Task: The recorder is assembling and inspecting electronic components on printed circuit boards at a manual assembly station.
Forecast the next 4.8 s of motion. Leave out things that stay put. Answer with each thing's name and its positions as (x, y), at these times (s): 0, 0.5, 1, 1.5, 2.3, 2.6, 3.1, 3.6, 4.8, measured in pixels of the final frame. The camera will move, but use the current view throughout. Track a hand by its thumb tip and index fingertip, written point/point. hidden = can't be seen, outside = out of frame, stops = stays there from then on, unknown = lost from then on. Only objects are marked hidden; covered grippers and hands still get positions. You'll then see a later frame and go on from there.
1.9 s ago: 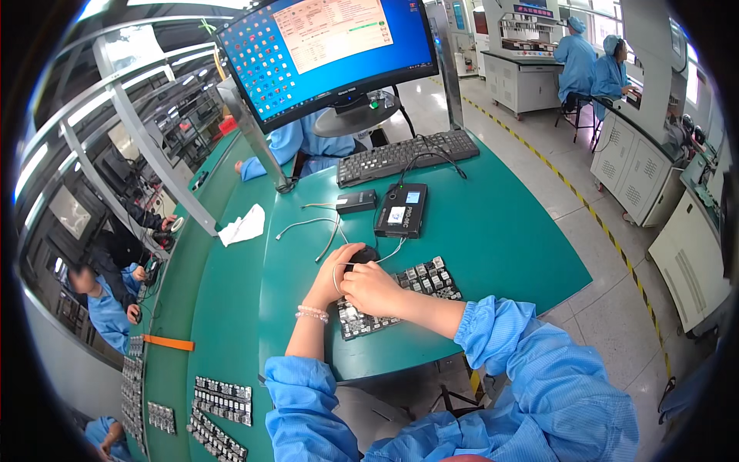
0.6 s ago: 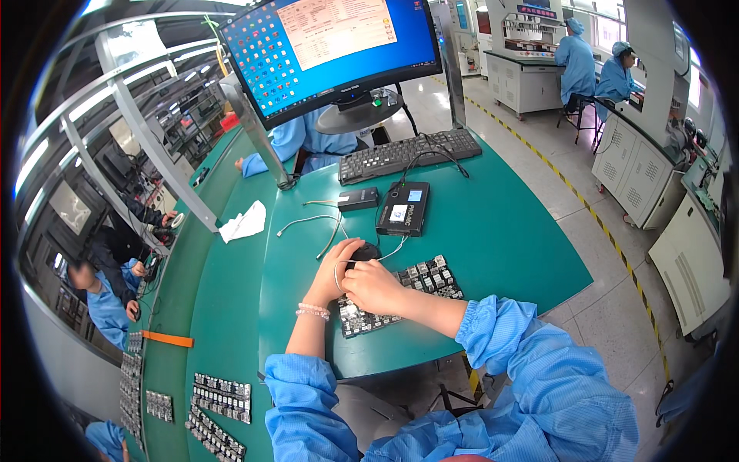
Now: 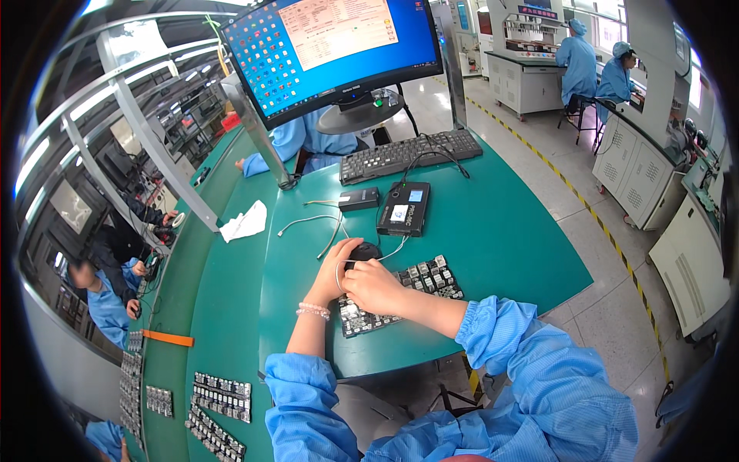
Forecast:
left hand: (362, 273)/(360, 240) (361, 271)/(355, 239) (360, 269)/(351, 236) (347, 266)/(338, 235) (282, 248)/(301, 252) (277, 249)/(297, 257) (266, 254)/(296, 256) (267, 252)/(299, 255) unknown

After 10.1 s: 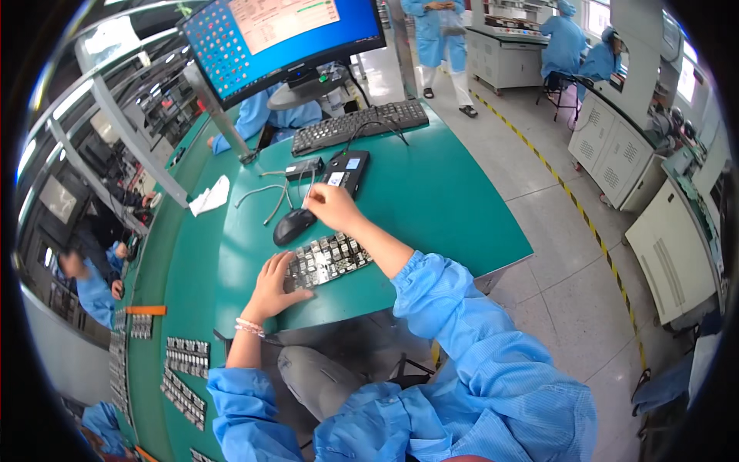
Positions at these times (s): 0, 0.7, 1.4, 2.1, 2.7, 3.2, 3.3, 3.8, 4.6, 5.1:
black circuit board panel: (326, 261) (152, 293) (168, 261) (167, 243) stops
black circuit board panel: (141, 326) (141, 326) (141, 326) (147, 341) (125, 297) (288, 305) (291, 302) (278, 320) (311, 291) (318, 280)
gray programming cable: (313, 177) (309, 203) (296, 235) (294, 236) (320, 210) (343, 194) (338, 202) (339, 199) (312, 212) (326, 214)
left hand: (308, 294)/(291, 252) (151, 316)/(130, 315) (149, 257)/(140, 274) (133, 360)/(136, 366) (111, 317)/(127, 299) (241, 298)/(282, 298) (240, 295)/(281, 295) (286, 354)/(292, 328) (320, 317)/(307, 271) (294, 220)/(290, 204)
right hand: (305, 202)/(311, 202) (310, 228)/(312, 231) (315, 269)/(317, 267) (306, 270)/(309, 268) (324, 224)/(324, 227) (348, 226)/(349, 227) (346, 236)/(348, 237) (344, 228)/(346, 231) (336, 238)/(339, 234) (349, 240)/(355, 239)

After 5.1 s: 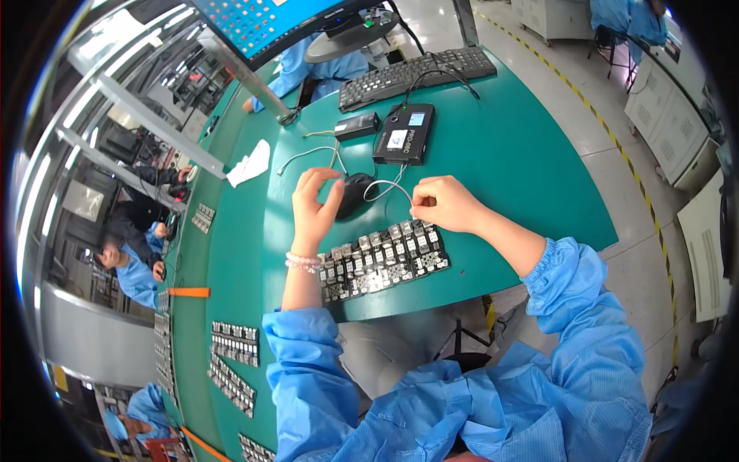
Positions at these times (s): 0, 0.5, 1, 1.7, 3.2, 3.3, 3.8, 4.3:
black wired mouse: (352, 195) (355, 195) (315, 181) (326, 190) (321, 174) (325, 174) (331, 183) (341, 173)
gray programming cable: (386, 182) (389, 182) (389, 180) (384, 196) (379, 214) stops
left hand: (346, 191)/(340, 172) (360, 209)/(353, 178) (320, 190)/(304, 167) (330, 199)/(316, 174) (322, 177)/(310, 172) (325, 176)/(313, 171) (332, 188)/(319, 181) (344, 179)/(332, 170)
right hand: (415, 212)/(420, 210) (416, 215)/(423, 213) (418, 215)/(425, 213) (418, 227)/(423, 222) (456, 61)/(453, 62) (458, 62)/(456, 64) (458, 63)/(453, 64) (451, 56)/(451, 56)

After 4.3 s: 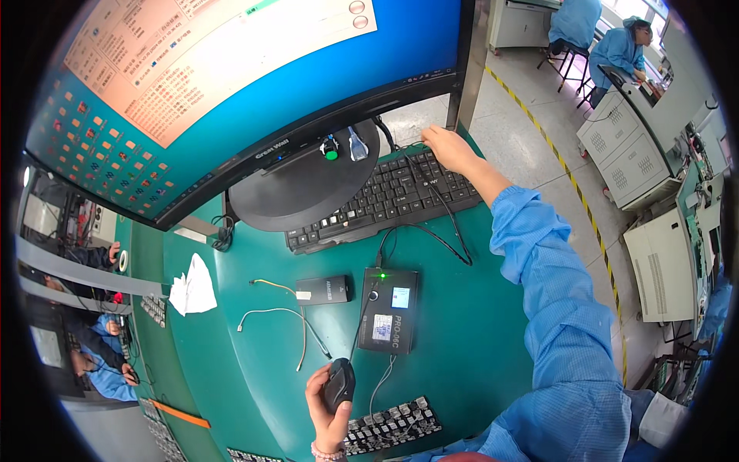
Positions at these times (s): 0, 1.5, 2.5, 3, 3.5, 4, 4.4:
black circuit board panel: (386, 427) (386, 427) (378, 416) (390, 414) (407, 399) stops
black wired mouse: (338, 385) (303, 405) (331, 373) (323, 357) stops
gray programming cable: (373, 396) (373, 396) (373, 396) (373, 396) (373, 396) (397, 390) (421, 380)
left hand: (350, 403)/(322, 373) (312, 416)/(288, 394) (339, 377)/(320, 362) (334, 360)/(310, 347) stops
right hand: (425, 144)/(425, 142) (421, 170)/(421, 163) (410, 418)/(392, 392) (425, 413)/(409, 386) (442, 397)/(436, 366) (457, 373)/(448, 377) (458, 368)/(458, 365)

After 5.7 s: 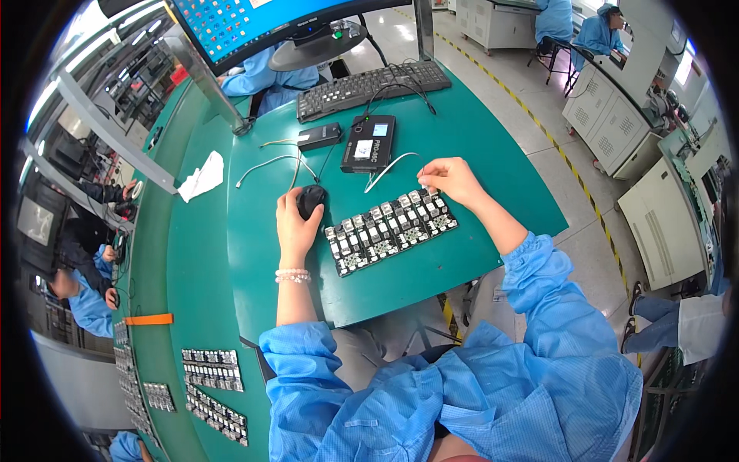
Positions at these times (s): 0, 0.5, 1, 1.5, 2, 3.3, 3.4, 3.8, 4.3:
gray programming cable: (395, 162) (392, 174) (391, 171) (388, 189) stops
left hand: (318, 208)/(299, 190) (319, 209)/(300, 192) (318, 206)/(299, 189) (323, 209)/(307, 189) stops
right hand: (419, 179)/(421, 178) (426, 191)/(430, 187) stops

